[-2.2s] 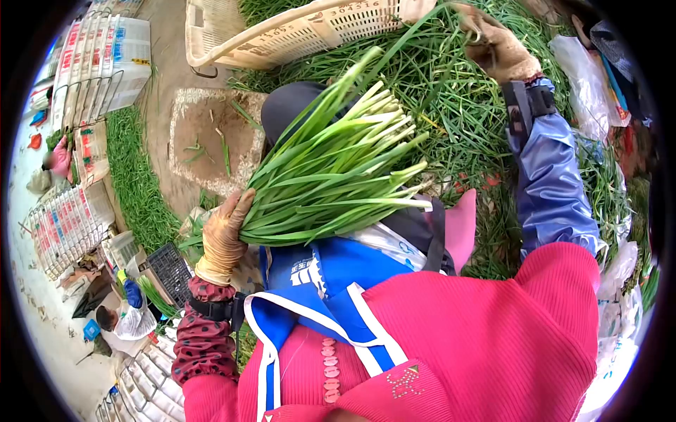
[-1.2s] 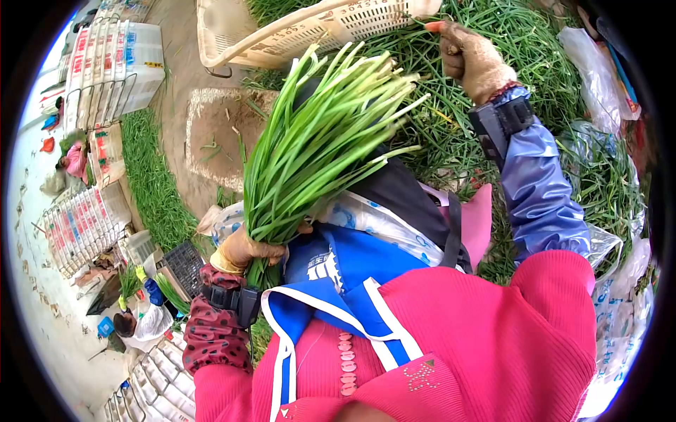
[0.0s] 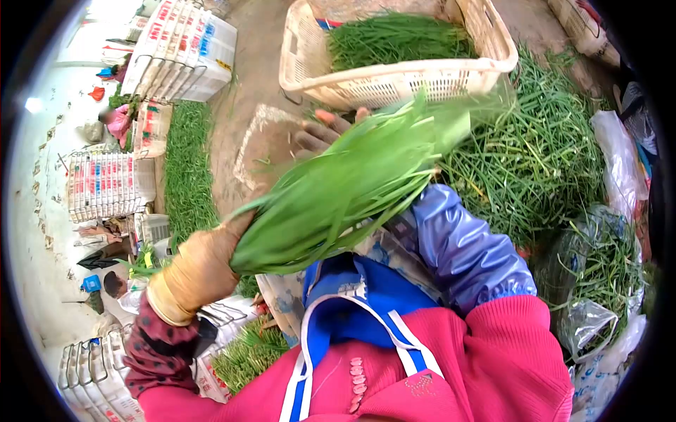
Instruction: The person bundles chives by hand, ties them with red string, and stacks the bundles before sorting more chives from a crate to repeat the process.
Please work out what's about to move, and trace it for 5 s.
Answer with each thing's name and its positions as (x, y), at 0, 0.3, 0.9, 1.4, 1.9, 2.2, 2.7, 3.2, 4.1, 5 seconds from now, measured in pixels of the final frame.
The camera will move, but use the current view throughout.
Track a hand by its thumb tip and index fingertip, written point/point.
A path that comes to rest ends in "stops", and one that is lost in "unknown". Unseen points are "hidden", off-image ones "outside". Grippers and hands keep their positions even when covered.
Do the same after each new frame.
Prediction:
bunch of green chives: (343, 179) (382, 218) (409, 198) (391, 177) (397, 181) (394, 181) (393, 183) outside (274, 274) (172, 161)
left hand: (246, 265)/(253, 207) (315, 284)/(317, 250) (402, 264)/(401, 178) (385, 205)/(366, 149) (398, 220)/(382, 156) (412, 219)/(378, 155) (407, 221)/(374, 153) (312, 231)/(284, 168) (205, 257)/(290, 168) (87, 121)/(93, 107)
right hand: (349, 118)/(309, 133) (382, 123)/(337, 143) (388, 128)/(349, 144) (438, 225)/(430, 176) (423, 143)/(425, 116) (425, 150)/(413, 112) (400, 128)/(406, 99) unknown

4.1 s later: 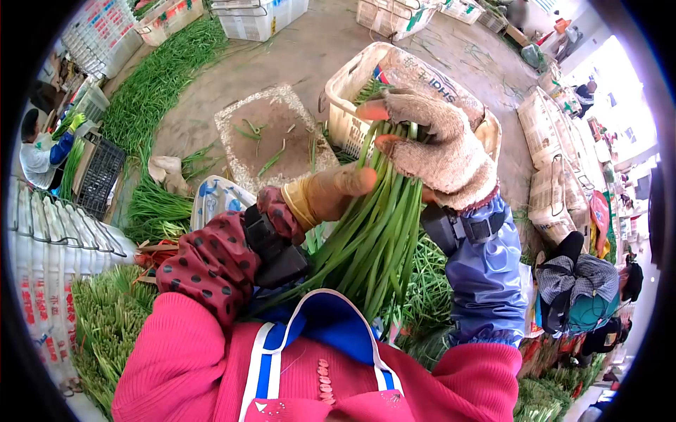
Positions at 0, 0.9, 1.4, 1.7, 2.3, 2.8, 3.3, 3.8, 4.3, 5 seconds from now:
bunch of green chives: (375, 227) (327, 69) (296, 115) (287, 131) (277, 148) (402, 183) (383, 177) (391, 182) (378, 191) (355, 156)
left hand: (373, 174)/(422, 170) outside unknown
right hand: (394, 149)/(373, 109) (416, 178)/(428, 142) unknown

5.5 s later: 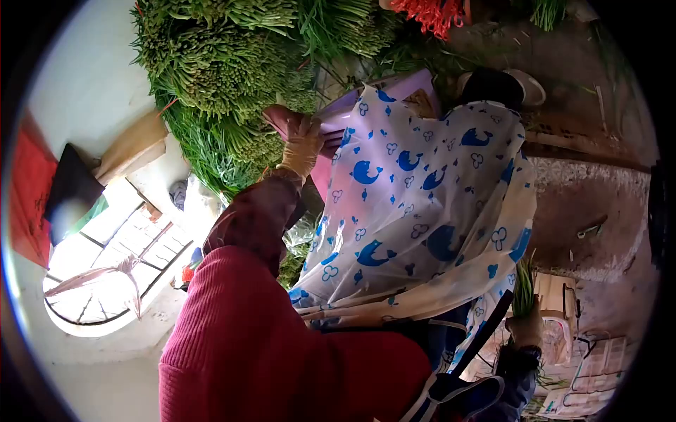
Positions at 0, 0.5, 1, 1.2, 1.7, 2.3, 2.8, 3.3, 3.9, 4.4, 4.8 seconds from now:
bunch of green chives: (523, 290) (517, 286) (516, 277) (516, 277) (508, 274) (492, 266) (544, 288) (533, 309) (507, 323) (487, 342) (507, 317)
red tying string: hidden hidden hidden hidden hidden hidden hidden hidden hidden (609, 88) (589, 240)
pink seat cushion: (312, 153) (300, 151) (349, 108) (357, 105) (359, 112) hidden hidden hidden hidden hidden hidden
left hand: (318, 143)/(325, 129) (363, 167)/(370, 162) (419, 144)/(425, 141) (429, 142)/(434, 138) (412, 137)/(415, 132) (403, 115)/(405, 110) (422, 82)/(422, 76) outside outside (571, 66)/(565, 56) (607, 251)/(611, 249)
right hand: (511, 327)/(537, 297) (509, 319)/(534, 289) (514, 308)/(535, 280) (513, 309)/(535, 281) (510, 308)/(535, 284) (503, 303)/(526, 287) (528, 323)/(556, 316) (505, 325)/(530, 328) (471, 336)/(496, 345) (448, 354)/(468, 369) (478, 347)/(498, 360)

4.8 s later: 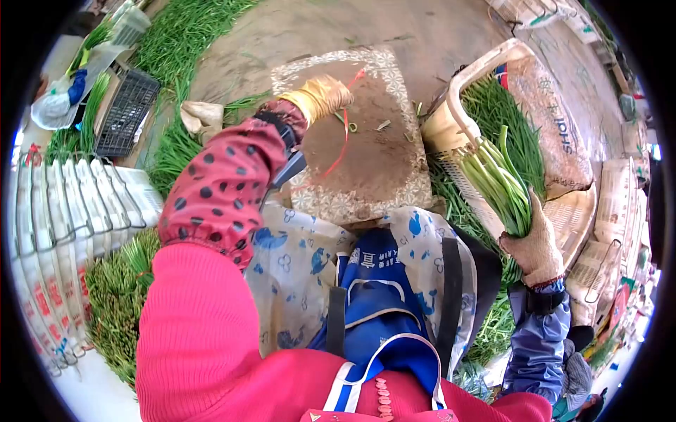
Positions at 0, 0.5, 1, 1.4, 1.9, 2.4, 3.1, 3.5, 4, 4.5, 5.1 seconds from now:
bunch of green chives: (502, 190) (369, 113) (389, 148) (374, 137) (445, 174) stops
red tying string: (345, 132) (362, 72) stops
left hand: (340, 106)/(340, 101) (277, 113)/(271, 101) (289, 154)/(293, 150) (267, 120)/(275, 126) (250, 92)/(235, 75) (492, 146)/(492, 126) (493, 146)/(483, 136) (492, 144)/(478, 132) stops
right hand: (507, 237)/(528, 187) (406, 146)/(403, 102) (350, 121)/(346, 108) (326, 101)/(329, 84) (560, 182)/(575, 160) (532, 189)/(554, 173) (530, 184)/(539, 165) (519, 190)/(527, 184) (520, 193)/(542, 184) (522, 191)/(537, 172) (502, 193)/(515, 184)

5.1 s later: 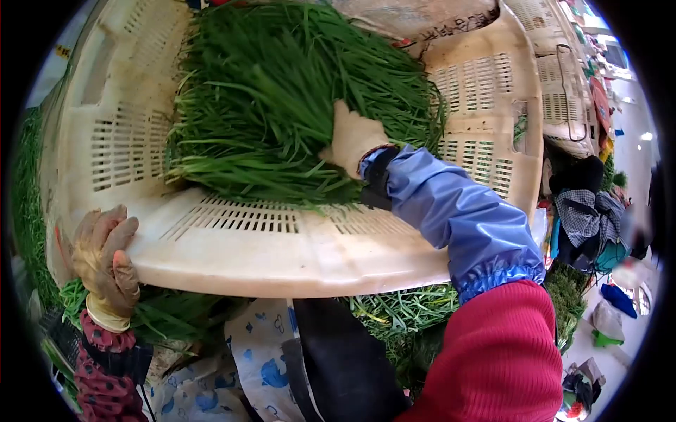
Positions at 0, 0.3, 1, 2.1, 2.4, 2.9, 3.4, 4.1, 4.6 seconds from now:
bunch of green chives: (301, 100) (320, 87) (430, 59) hidden outside (465, 352) (466, 346) outside outside
left hand: (121, 251)/(123, 224) (122, 250)/(122, 223) (123, 245)/(123, 226) outside unknown
right hand: (330, 150)/(346, 110) (355, 128)/(353, 97) (461, 93)/(436, 80) outside outside (450, 414)/(494, 374) (483, 384)/(478, 364) outside outside

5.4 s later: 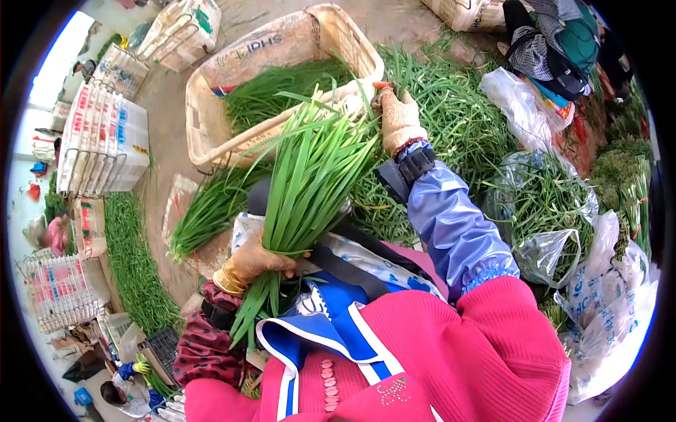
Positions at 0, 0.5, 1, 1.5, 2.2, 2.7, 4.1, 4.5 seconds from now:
bunch of green chives: (306, 190) (304, 204) (312, 208) (315, 213) (308, 231) (309, 215) (313, 213) (302, 207)
left hand: (294, 266)/(304, 238) (282, 280)/(288, 246) (281, 282)/(287, 245) (276, 285)/(284, 245) (241, 261)/(278, 222) (243, 250)/(277, 221) (273, 292)/(271, 259) (282, 294)/(283, 266)
right hand: (384, 89)/(377, 86) (368, 162)/(366, 154) (398, 141)/(397, 137) (398, 160)/(402, 152) (388, 212)/(343, 179) (401, 164)/(389, 153) (359, 149)/(336, 120) (336, 153)/(332, 147)

